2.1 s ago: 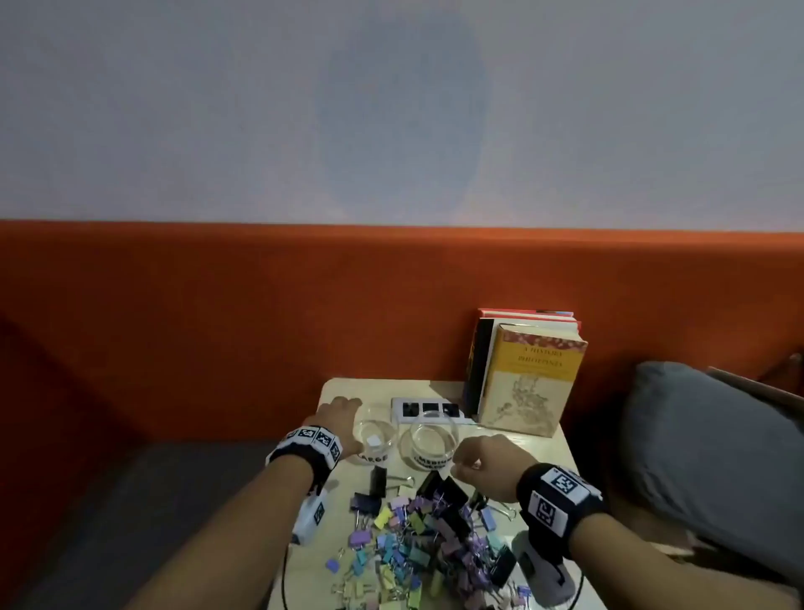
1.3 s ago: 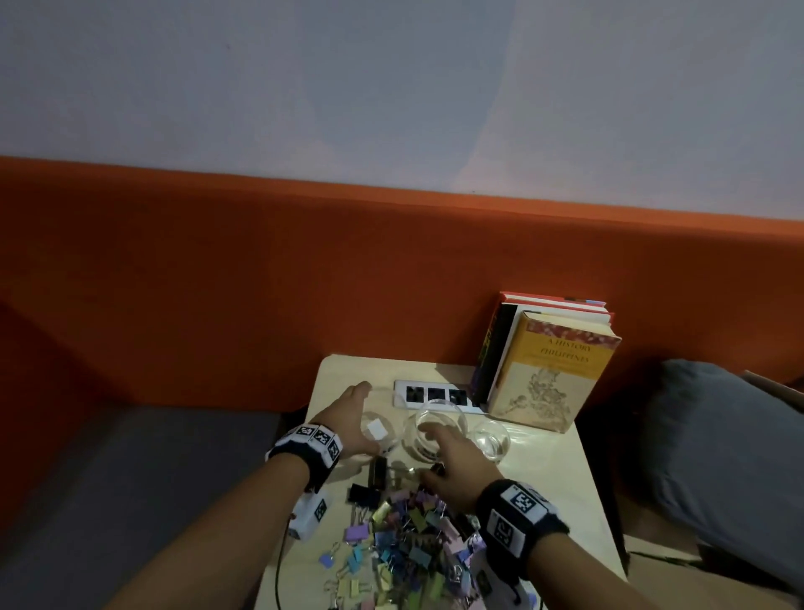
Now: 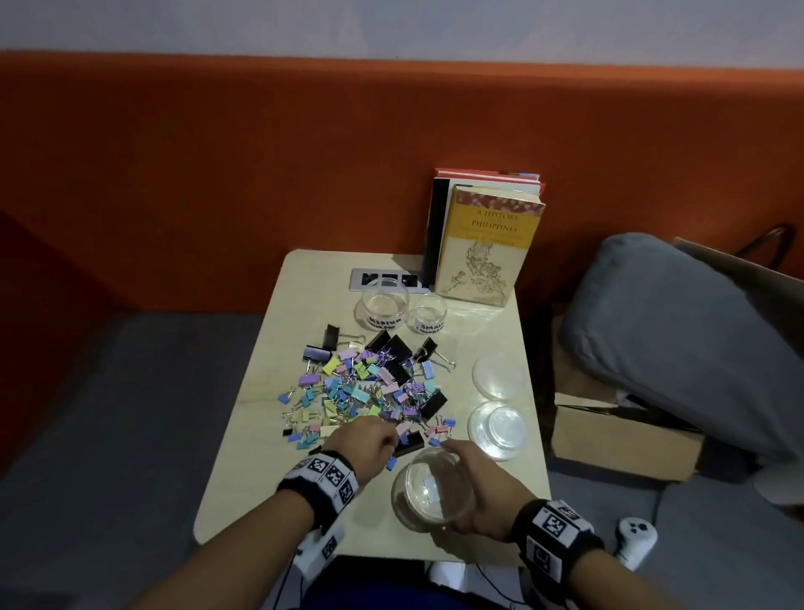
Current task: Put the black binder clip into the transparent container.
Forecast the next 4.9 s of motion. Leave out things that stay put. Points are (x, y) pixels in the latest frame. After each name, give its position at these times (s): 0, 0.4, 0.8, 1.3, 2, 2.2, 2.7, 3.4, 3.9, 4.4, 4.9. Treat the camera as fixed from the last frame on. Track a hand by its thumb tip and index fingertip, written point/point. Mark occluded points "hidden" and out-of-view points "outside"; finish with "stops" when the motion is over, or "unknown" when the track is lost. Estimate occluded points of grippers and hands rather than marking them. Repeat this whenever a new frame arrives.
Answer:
large transparent container: (432, 491) (415, 487) (404, 491) (398, 491) (395, 492) (395, 496) (396, 495) (391, 487) stops
black binder clip: hidden (323, 462) (323, 473) (326, 429) (397, 451) (419, 473) (412, 470) stops
black binder clip: (317, 355) (317, 355) (317, 355) (317, 355) (317, 355) (317, 355) (317, 355) (317, 365) (314, 369) (315, 360) (334, 359)
left hand: (389, 438)/(393, 442) (333, 482)/(326, 444) (324, 484)/(317, 459) (324, 433)/(324, 436) (392, 451)/(398, 449) (415, 465)/(421, 454) (411, 450)/(425, 445) (311, 367)/(310, 354) (310, 370)/(311, 354) (314, 368)/(317, 355) (339, 371)/(352, 350)
right hand: (446, 523)/(443, 439) (421, 529)/(421, 439) (415, 534)/(412, 448) (408, 536)/(414, 449) (405, 525)/(418, 447) (407, 526)/(418, 447) (406, 524)/(419, 446) (397, 526)/(413, 447) stops

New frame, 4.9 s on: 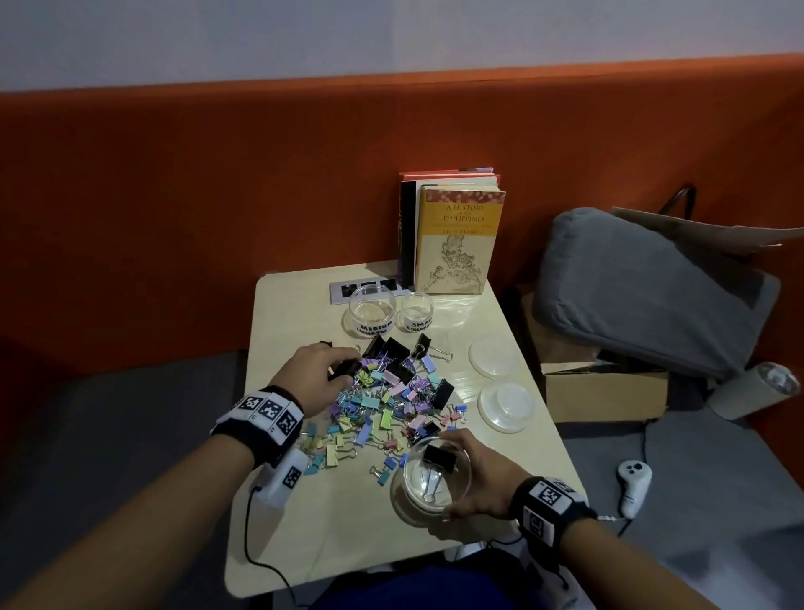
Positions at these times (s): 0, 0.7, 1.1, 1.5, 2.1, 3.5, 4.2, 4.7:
large transparent container: (433, 478) (430, 479) (433, 479) (429, 477) (390, 479) (380, 474) (378, 476) (372, 480)
black binder clip: (440, 458) (439, 457) (443, 456) (435, 452) (393, 455) (384, 453) (383, 454) hidden
black binder clip: (344, 367) (425, 455) (410, 461) (395, 467) (372, 476) (363, 472) stops
black binder clip: (425, 431) (425, 431) (425, 431) (425, 431) (425, 431) (445, 404) (417, 422) (389, 464)
left hand: (352, 378)/(360, 354) (431, 468)/(435, 447) (418, 453)/(418, 454) (427, 452)/(436, 430) (389, 510)/(398, 422) (380, 500)/(385, 424) stops
right hand: (442, 514)/(438, 435) (436, 507)/(434, 432) (436, 507)/(433, 431) (435, 509)/(433, 432) (436, 472)/(424, 436) (447, 424)/(432, 395) (428, 440)/(418, 414) (393, 471)/(382, 456)

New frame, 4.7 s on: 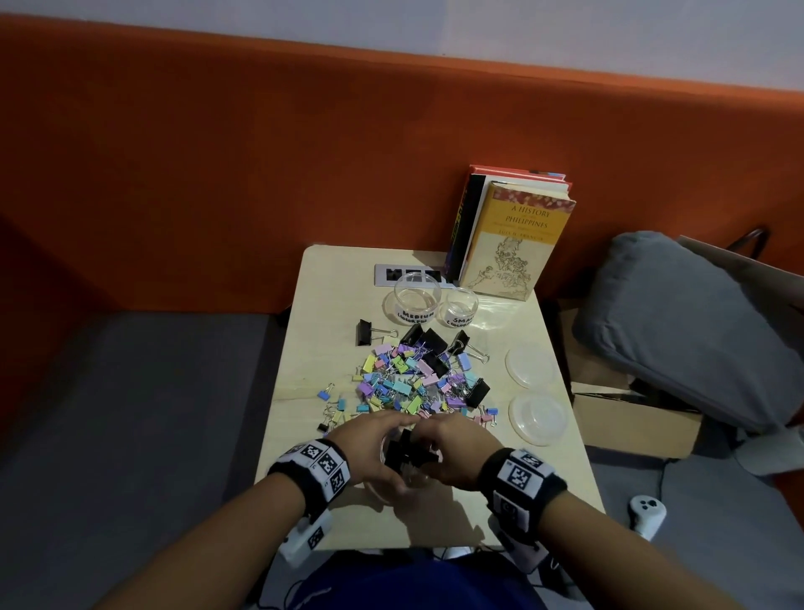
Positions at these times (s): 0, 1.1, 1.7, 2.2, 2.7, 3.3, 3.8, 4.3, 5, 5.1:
black binder clip: (421, 453) (422, 464) stops
black binder clip: (477, 394) (477, 394) (477, 391) (478, 382) (440, 409) (436, 420) (429, 437) (439, 417) stops
left hand: (407, 487)/(419, 413) (408, 489)/(417, 415) (407, 483)/(419, 412) (407, 486)/(418, 414) (406, 403)/(410, 403) (403, 421)/(397, 425) (403, 482)/(413, 410) (404, 426)/(403, 434) (413, 432)/(410, 442) (414, 433)/(410, 442)
right hand: (423, 461)/(414, 444) (420, 430)/(416, 424) (477, 401)/(480, 367) (461, 397)/(478, 373) (438, 436)/(431, 393) (440, 432)/(437, 412) (434, 438)/(419, 424) (442, 422)/(434, 401) stops

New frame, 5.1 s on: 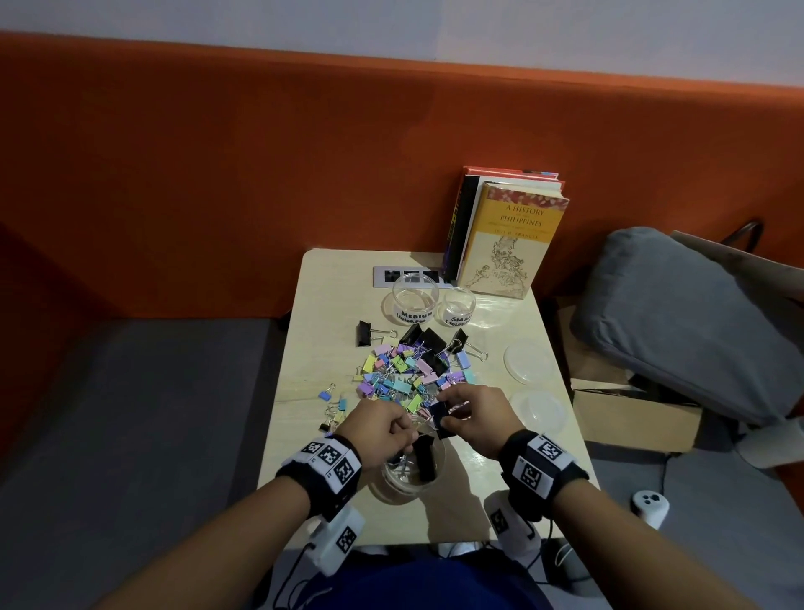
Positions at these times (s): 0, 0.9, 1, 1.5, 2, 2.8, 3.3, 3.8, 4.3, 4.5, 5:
large transparent container: (408, 463) (408, 463) (408, 463) (407, 463) (411, 463) (421, 461) (446, 459) stops
black binder clip: (441, 419) (415, 444) (408, 446) (407, 443) (419, 450) (429, 451) (454, 446) (454, 441) (453, 441) (453, 445) hidden
black binder clip: (363, 333) (363, 333) (363, 333) (363, 333) (363, 333) (363, 333) (367, 332) (362, 339) (386, 347) (429, 405) (440, 434)
left hand: (414, 430)/(410, 438) (389, 430)/(409, 414) (388, 431)/(408, 414) (386, 433)/(407, 414) (394, 431)/(404, 418) (403, 414)/(407, 411) (356, 348)/(365, 333) (349, 351)/(358, 331) (385, 362)/(391, 334) (417, 414)/(446, 390) (428, 426)/(462, 420)
right hand: (444, 421)/(436, 401) (424, 444)/(412, 443) (415, 448)/(407, 445) (423, 447)/(420, 425) (443, 412)/(433, 417) (430, 486)/(425, 412) (458, 483)/(452, 407) stops

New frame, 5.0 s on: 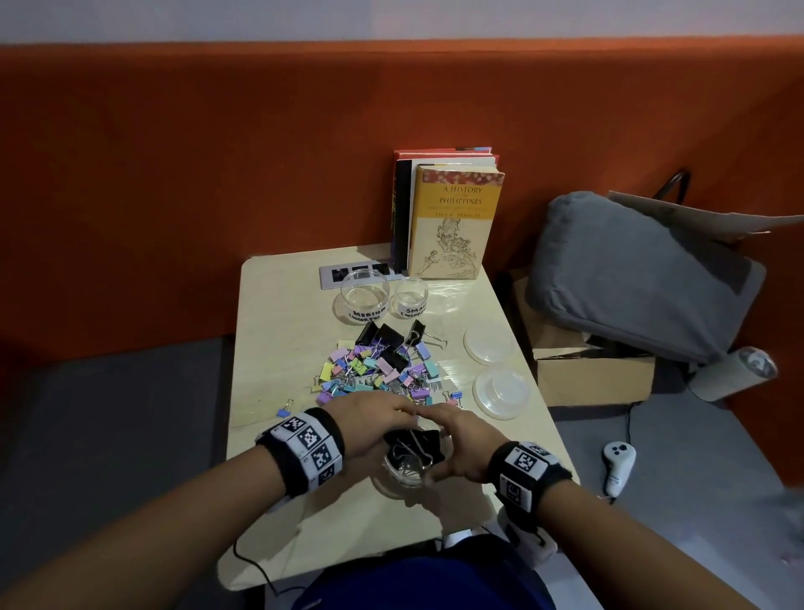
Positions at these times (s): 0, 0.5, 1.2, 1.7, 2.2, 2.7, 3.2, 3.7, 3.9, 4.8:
large transparent container: (410, 458) (413, 462) (414, 459) (412, 457) (380, 459) stops
black binder clip: (402, 436) (421, 446) (413, 442) (411, 442) (378, 447) stops
black binder clip: (416, 332) (416, 332) (416, 332) (416, 332) (416, 332) (416, 332) (416, 332) (428, 339) (423, 340) (437, 354)
left hand: (390, 429)/(424, 417) (403, 453)/(426, 450) (413, 441)/(416, 422) (408, 460)/(418, 421) (378, 477)/(392, 406) (372, 480)/(383, 409) stops
right hand: (425, 481)/(409, 405) (426, 480)/(412, 402) (423, 481)/(410, 405) (426, 481)/(407, 407) (397, 452)/(397, 397) (435, 363)/(435, 355) (452, 354)/(437, 331) (444, 357)/(440, 350) (445, 358)/(425, 329) (446, 350)/(451, 349)

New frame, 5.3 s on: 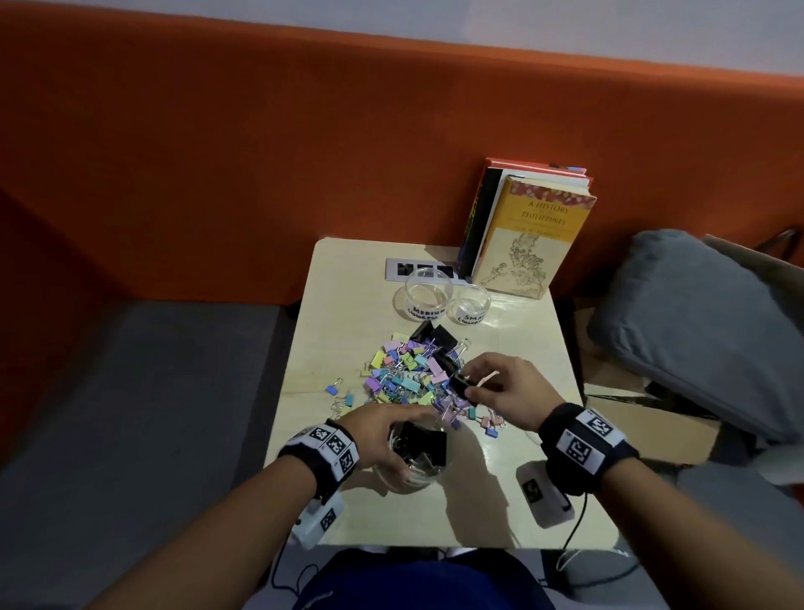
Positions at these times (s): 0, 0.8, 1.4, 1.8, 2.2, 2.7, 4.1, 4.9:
black binder clip: (461, 385) (421, 441) (426, 445) (429, 447) (430, 444) (431, 443) (429, 445) (429, 450)
black binder clip: (446, 362) (446, 362) (446, 362) (446, 362) (446, 362) (446, 357) (465, 345) (432, 415)
right hand: (468, 393)/(466, 380) (441, 454)/(436, 449) (437, 434)/(438, 432) (448, 420)/(432, 412) (472, 393)/(465, 387) (447, 365)/(457, 363) (462, 355)/(468, 341) (436, 425)/(420, 413)

